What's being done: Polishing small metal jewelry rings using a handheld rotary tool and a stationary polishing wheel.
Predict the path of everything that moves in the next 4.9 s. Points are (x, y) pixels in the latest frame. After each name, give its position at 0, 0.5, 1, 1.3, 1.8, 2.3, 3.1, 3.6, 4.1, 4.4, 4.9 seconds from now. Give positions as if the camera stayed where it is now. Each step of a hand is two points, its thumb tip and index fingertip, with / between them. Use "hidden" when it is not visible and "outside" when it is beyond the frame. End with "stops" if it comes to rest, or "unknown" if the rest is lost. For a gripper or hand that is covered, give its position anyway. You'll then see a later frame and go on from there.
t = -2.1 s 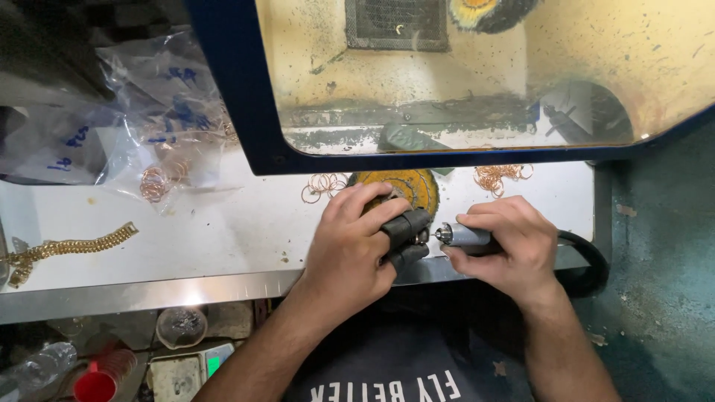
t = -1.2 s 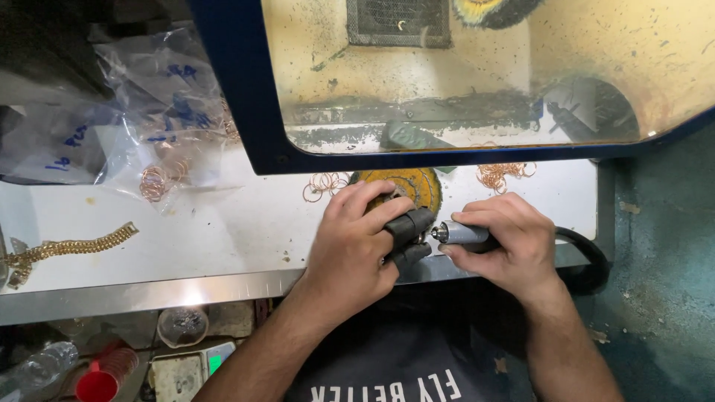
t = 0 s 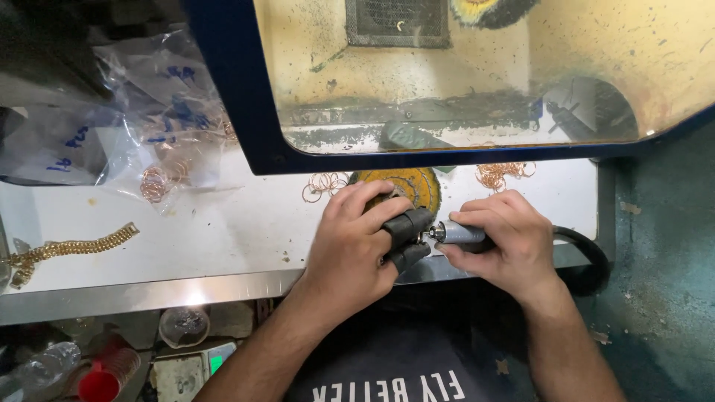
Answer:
grey handheld rotary tool: (461, 233) (462, 235) (462, 234) (463, 231) (463, 232) (462, 233) (464, 233) (464, 235) (464, 235) (465, 234) (499, 229)
right hand: (439, 240)/(451, 216) (440, 241)/(451, 218) (440, 241)/(452, 218) (440, 238)/(452, 214) (442, 239)/(452, 215) (438, 242)/(451, 217) (441, 241)/(453, 215) (442, 241)/(453, 217) (442, 243)/(452, 218) (442, 240)/(453, 217) (469, 234)/(496, 210)

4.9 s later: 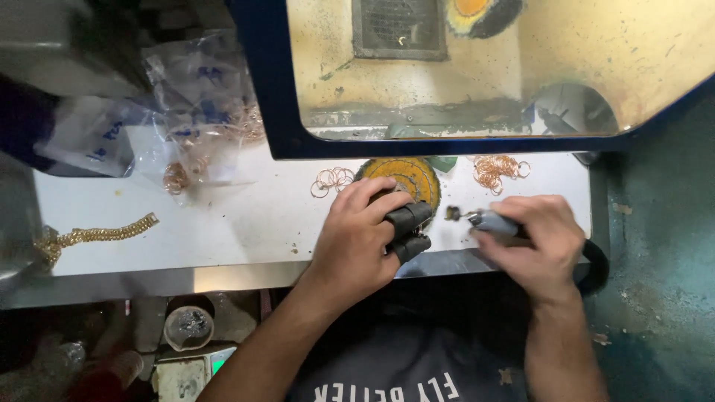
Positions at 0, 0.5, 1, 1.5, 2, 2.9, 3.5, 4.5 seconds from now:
grey handheld rotary tool: (495, 223) (517, 213) (517, 211) (569, 198) (554, 171) (439, 208) (428, 217) (543, 166)
small gold ring: (420, 230) (401, 232) hidden hidden hidden hidden hidden (415, 230)
left hand: (406, 234)/(407, 223) (416, 244)/(403, 208) (335, 209)/(310, 183) (347, 228)/(332, 195) (340, 226)/(332, 196) (383, 253)/(363, 195) (412, 242)/(402, 215) (421, 248)/(408, 210)
right hand: (466, 229)/(492, 206) (495, 210)/(522, 198) (498, 207)/(524, 197) (538, 197)/(575, 182) (535, 177)/(547, 159) (415, 229)/(419, 200) (407, 236)/(424, 207) (518, 172)/(537, 158)

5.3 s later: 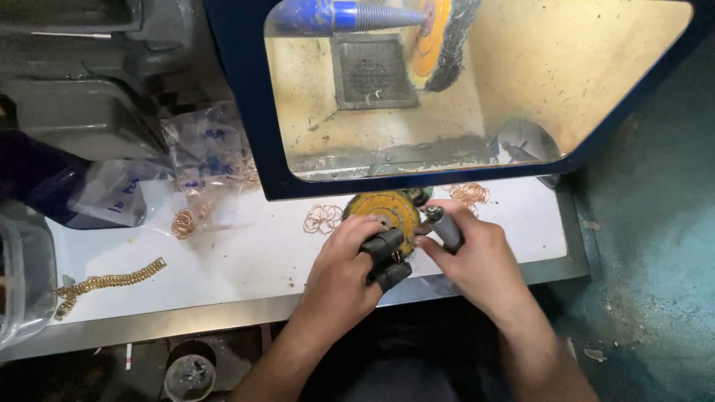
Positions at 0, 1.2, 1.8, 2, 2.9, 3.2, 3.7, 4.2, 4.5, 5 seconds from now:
grey handheld rotary tool: (445, 227) (439, 243) (441, 238) (443, 243) (438, 233) (442, 243) (444, 230) (446, 255) (423, 252) (416, 246)
small gold ring: (398, 256) (399, 254) (399, 252) (396, 256) (394, 257) (394, 257) (397, 254) (405, 243) (396, 258) (394, 255)
left hand: (402, 270)/(387, 245) (401, 265)/(384, 246) (402, 264)/(383, 247) (402, 266)/(383, 250) (404, 267)/(383, 242) (400, 266)/(379, 245) (398, 267)/(379, 250) (398, 267)/(385, 240) (396, 276)/(389, 236) (388, 277)/(379, 240)
right hand: (419, 242)/(427, 209) (413, 255)/(419, 232) (413, 253)/(424, 233) (413, 253)/(423, 235) (416, 243)/(423, 219) (426, 251)/(422, 228) (416, 242)/(426, 213) (408, 272)/(419, 242) (402, 260)/(412, 234) (403, 255)/(405, 222)

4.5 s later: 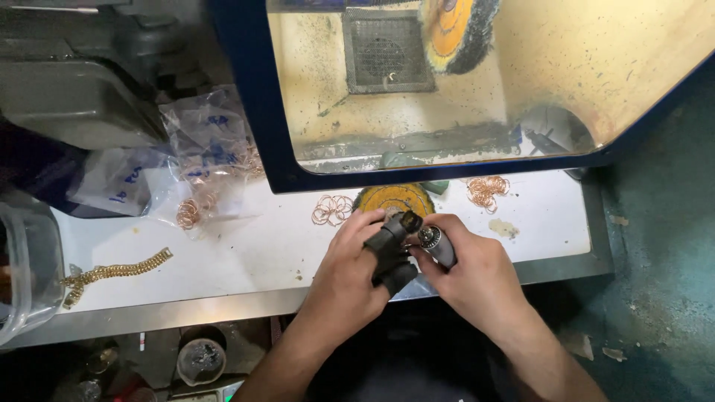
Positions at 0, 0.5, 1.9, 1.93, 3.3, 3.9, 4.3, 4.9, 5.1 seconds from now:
grey handheld rotary tool: (437, 246) (430, 240) (437, 233) (438, 232) (447, 240) (448, 234) (461, 246) (452, 253) (448, 257)
left hand: (409, 271)/(402, 229) (400, 272)/(392, 234) (412, 267)/(398, 239) (412, 267)/(397, 239) (386, 261)/(384, 258) (383, 259)/(383, 258) (383, 256)/(381, 258) (394, 262)/(385, 250) (394, 264)/(387, 249)
right hand: (415, 253)/(426, 226) (416, 248)/(419, 214) (411, 251)/(433, 210) (411, 251)/(434, 210) (423, 244)/(436, 221) (420, 249)/(429, 219) (424, 249)/(441, 233) (415, 256)/(437, 238) (414, 260)/(436, 240)

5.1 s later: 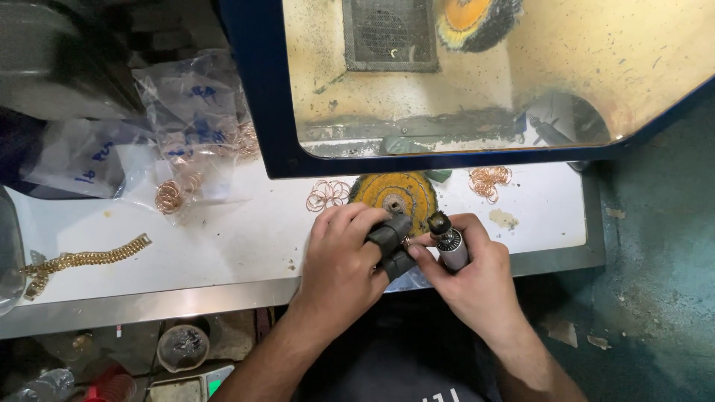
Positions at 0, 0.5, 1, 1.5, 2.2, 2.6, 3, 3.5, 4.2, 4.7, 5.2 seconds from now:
grey handheld rotary tool: (450, 249) (449, 242) (462, 225) (459, 222) (473, 203) (480, 216) (466, 243) (458, 241) stops
small gold ring: (407, 242) (406, 244) (408, 243) (410, 246) (414, 242) stops
left hand: (394, 256)/(386, 239) (402, 256)/(391, 235) (384, 262)/(386, 241) (390, 263)/(382, 248) (420, 255)/(398, 240) (410, 244)/(400, 237) (393, 248)/(398, 243) (388, 252)/(394, 246) stops
right hand: (414, 251)/(437, 232) (412, 251)/(436, 222) (417, 243)/(452, 210) (422, 244)/(464, 201) (456, 210)/(484, 190) (458, 220)/(487, 198) (444, 249)/(457, 225) (439, 245)/(446, 224) stops

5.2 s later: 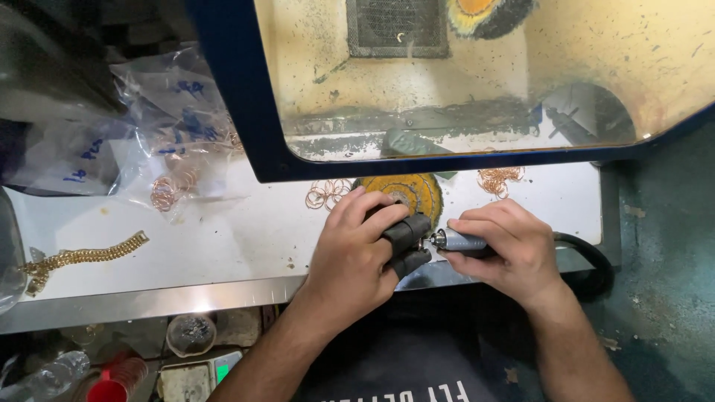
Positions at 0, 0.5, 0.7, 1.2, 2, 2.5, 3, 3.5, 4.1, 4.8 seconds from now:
left hand: (389, 252)/(399, 242) (387, 254)/(398, 247) (386, 254)/(397, 247) (388, 253)/(399, 245) (386, 254)/(401, 245) (393, 251)/(400, 245) (398, 248)/(401, 244) (413, 247)/(404, 240) (395, 251)/(402, 243) (399, 249)/(397, 246)

